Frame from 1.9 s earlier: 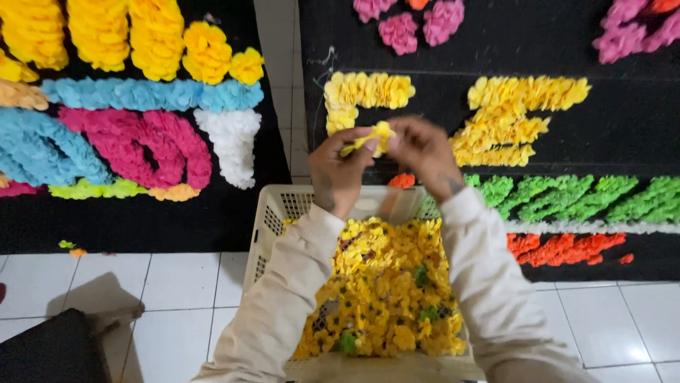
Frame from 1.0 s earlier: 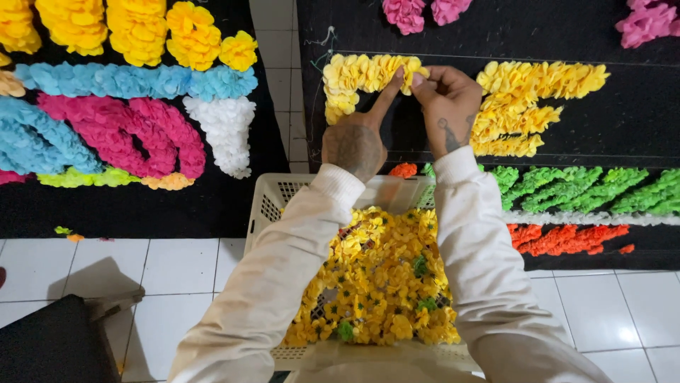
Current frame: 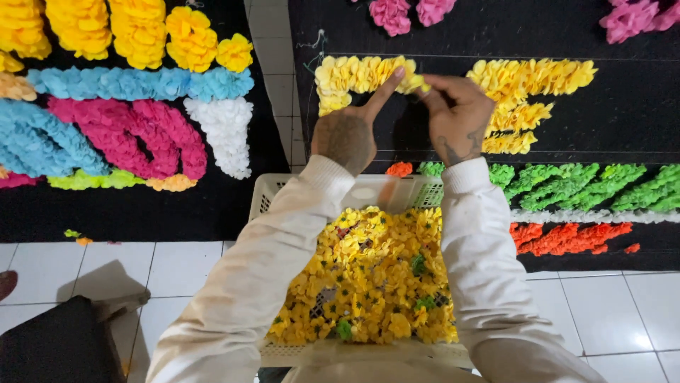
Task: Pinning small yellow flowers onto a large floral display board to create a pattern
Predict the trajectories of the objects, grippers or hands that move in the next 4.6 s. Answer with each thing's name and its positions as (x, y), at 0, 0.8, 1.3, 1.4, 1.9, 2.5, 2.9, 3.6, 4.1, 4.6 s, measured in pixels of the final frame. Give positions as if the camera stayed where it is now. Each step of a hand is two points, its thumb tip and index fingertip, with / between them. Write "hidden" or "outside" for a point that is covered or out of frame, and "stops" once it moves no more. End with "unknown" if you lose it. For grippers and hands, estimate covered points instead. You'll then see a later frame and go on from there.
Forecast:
small yellow flower: (414, 83) (411, 65) hidden hidden hidden hidden hidden hidden hidden hidden
small yellow flower: hidden hidden hidden hidden (346, 201) (346, 200) (355, 197) (354, 205) (362, 192) (377, 157)
small yellow flower: hidden hidden hidden hidden hidden hidden hidden hidden (352, 223) (363, 191)
left hand: (362, 127)/(400, 69) (365, 307)/(379, 280) (367, 258)/(367, 257) (358, 230)/(361, 225) (342, 209)/(342, 190) (337, 209)/(336, 191) (327, 203)/(324, 197) (365, 254)/(365, 240) (351, 227)/(349, 221) (363, 197)/(357, 185)
right hand: (416, 87)/(418, 78) (408, 62)/(415, 74) (405, 104)/(418, 107) (377, 175)/(376, 158) (341, 214)/(336, 190) (349, 205)/(344, 198) (353, 194)/(353, 193) (355, 209)/(351, 200) (359, 195)/(358, 178) (385, 157)/(383, 148)

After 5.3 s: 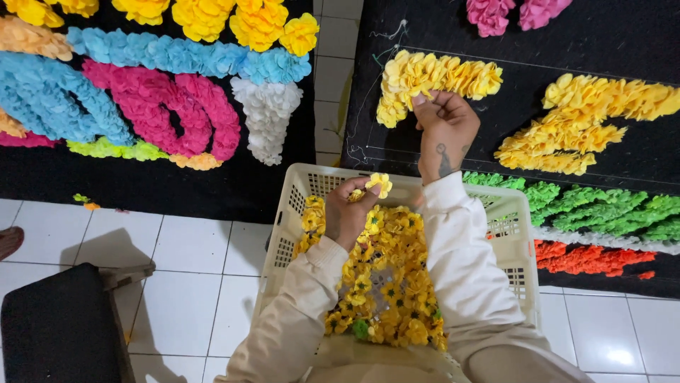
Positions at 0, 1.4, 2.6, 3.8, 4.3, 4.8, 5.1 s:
small yellow flower: (356, 195) hidden (351, 178) (415, 134) (454, 113) hidden hidden
small yellow flower: hidden hidden hidden hidden hidden (401, 194) (402, 171)
left hand: (381, 184)/(373, 179) (380, 190)/(368, 177) (358, 177)/(355, 165) (411, 142)/(399, 127) (378, 264)/(385, 243) (401, 199)/(394, 197) (397, 177)/(389, 175)
right hand: (414, 92)/(422, 95) (408, 119)/(422, 130) (383, 174)/(384, 162) (437, 104)/(449, 110) (457, 113)/(464, 106) (420, 168)/(420, 150) (415, 189)/(410, 168)

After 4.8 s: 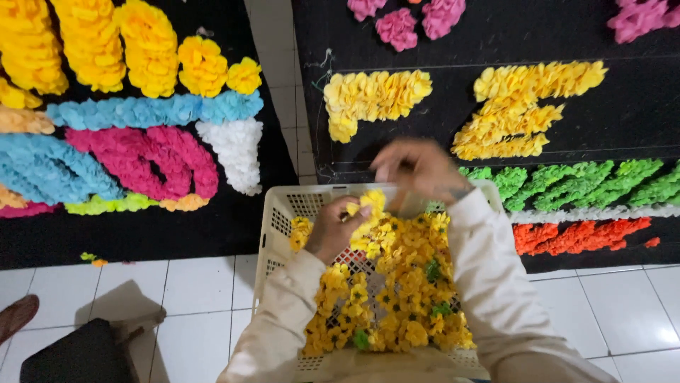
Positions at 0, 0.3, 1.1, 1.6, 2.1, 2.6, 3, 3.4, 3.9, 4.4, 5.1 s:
small yellow flower: (372, 202) (364, 180) (397, 161) (400, 143) (410, 115) (405, 97) hidden hidden hidden hidden hidden
small yellow flower: hidden hidden (377, 190) (358, 169) (353, 174) (357, 177) (376, 171) (409, 110) (416, 97) hidden hidden
small yellow flower: hidden hidden hidden hidden hidden hidden (357, 211) (367, 190) (364, 196) (365, 199) (379, 174)
small yellow flower: hidden hidden hidden hidden hidden hidden hidden (352, 225) (351, 232) (352, 234) (345, 199)
small yellow flower: hidden hidden hidden hidden hidden hidden hidden (341, 197) (338, 205) (337, 208) (328, 207)
left hand: (371, 206)/(367, 206) (360, 187)/(356, 186) (365, 164)/(368, 160) (356, 162)/(358, 165) (348, 168)/(347, 173) (349, 176)/(352, 172) (364, 219)/(371, 202) (356, 198)/(357, 182) (353, 201)/(354, 187) (350, 221)/(360, 197) (336, 201)/(335, 190)
right hand: (378, 174)/(376, 158) (375, 194)/(368, 176) (393, 176)/(392, 154) (403, 146)/(400, 137) (414, 113)/(416, 105) (401, 97)/(416, 103) (378, 183)/(383, 171) (414, 107)/(417, 101) (416, 93)/(425, 94) (418, 73)/(433, 88) (373, 178)/(373, 167)

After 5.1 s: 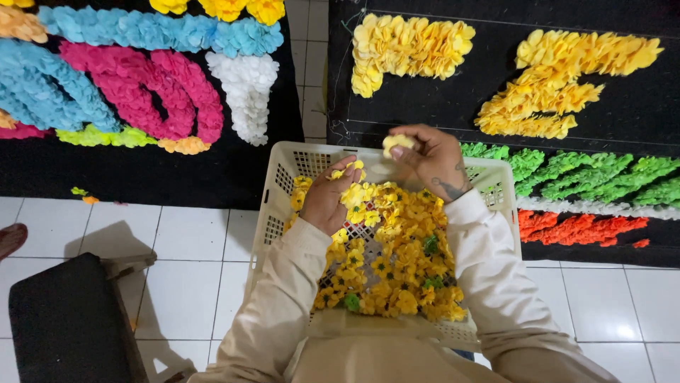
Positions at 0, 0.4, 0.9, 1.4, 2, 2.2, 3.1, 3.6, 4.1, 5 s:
small yellow flower: (397, 145) (372, 168) (381, 131) (389, 91) hidden hidden hidden hidden hidden hidden
small yellow flower: (356, 167) (352, 165) (346, 169) (341, 174) (367, 142) (401, 107) hidden hidden hidden hidden
small yellow flower: (338, 173) (327, 173) hidden hidden (340, 164) (331, 164) (351, 156) (415, 105) (417, 71) hidden
left hand: (348, 168)/(347, 157) (347, 165)/(345, 160) (336, 171)/(342, 171) (342, 166)/(339, 159) (342, 157)/(334, 148) (333, 158)/(327, 148) (349, 164)/(339, 154) (280, 183)/(279, 176) (67, 276)/(91, 260) (307, 274)/(314, 235)
right hand: (390, 148)/(391, 137) (377, 164)/(374, 144) (386, 134)/(386, 123) (384, 90)/(394, 84) (374, 139)/(375, 132) (404, 108)/(407, 96) (365, 124)/(377, 125) (421, 108)/(422, 97) (415, 71)/(424, 82) (390, 221)/(388, 212)

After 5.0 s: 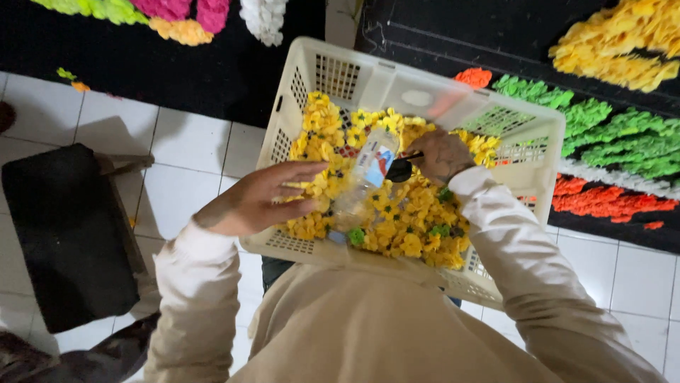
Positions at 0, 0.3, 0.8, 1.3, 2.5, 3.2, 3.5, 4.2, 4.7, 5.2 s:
clear plastic bottle: (363, 181) (365, 176) (304, 165) (213, 228) hidden hidden hidden hidden hidden hidden
black sunglasses: (399, 168) (399, 167) (430, 165) (423, 95) (379, 170) (402, 225) (410, 240) (407, 239) (173, 158) (252, 221)
left hand: (315, 208)/(327, 165) (382, 217)/(360, 160) (282, 161)/(293, 122) (222, 214)/(213, 218) (352, 170)/(365, 153) (354, 230)/(361, 219) (336, 244)/(336, 227) (382, 241)/(380, 232) (158, 167)/(162, 164) (248, 237)/(243, 217)
right hand: (409, 162)/(408, 151) (410, 160)/(406, 145) (439, 162)/(433, 148) (430, 110)/(417, 104) (392, 167)/(394, 132) (416, 212)/(409, 207) (435, 221)/(426, 222) (430, 214)/(424, 195) (438, 213)/(431, 191) (442, 251)/(434, 216)

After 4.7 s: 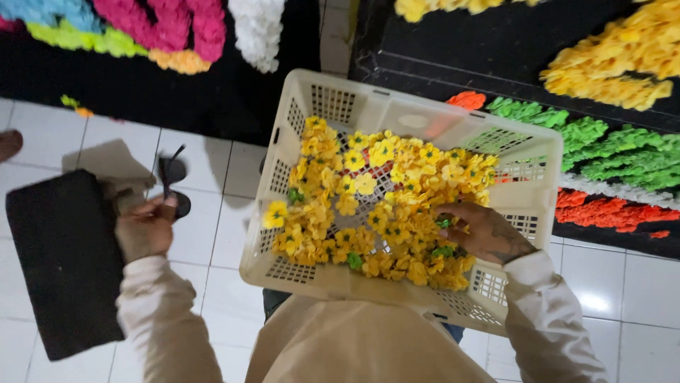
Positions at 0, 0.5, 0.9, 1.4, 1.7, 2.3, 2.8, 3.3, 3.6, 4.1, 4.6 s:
black sunglasses: (174, 186) (254, 244) (272, 316) (288, 292) hidden hidden hidden hidden hidden hidden hidden
small yellow flower: hidden hidden hidden hidden hidden (440, 139) (476, 55) (495, 1) hidden hidden hidden
small yellow flower: hidden hidden hidden hidden hidden hidden (415, 117) (402, 121) (406, 118) (497, 34) hidden
left hand: (159, 196)/(164, 193) (251, 261)/(244, 241) (258, 325)/(265, 326) (268, 281)/(272, 255) (288, 189)/(285, 172) (430, 140)/(431, 123) (401, 114)/(406, 96) (393, 118)/(399, 105) (406, 133)/(414, 116) (390, 185)/(395, 180) (405, 119)/(405, 115)
right hand: (440, 235)/(433, 211) (446, 275)/(436, 237) (422, 314)/(402, 287) (420, 321)/(401, 280) (399, 253)/(391, 213) (430, 150)/(440, 124) (482, 49)/(487, 43) outside/(513, 19) (417, 117)/(419, 109) (501, 33)/(507, 23) (470, 47)/(485, 47)

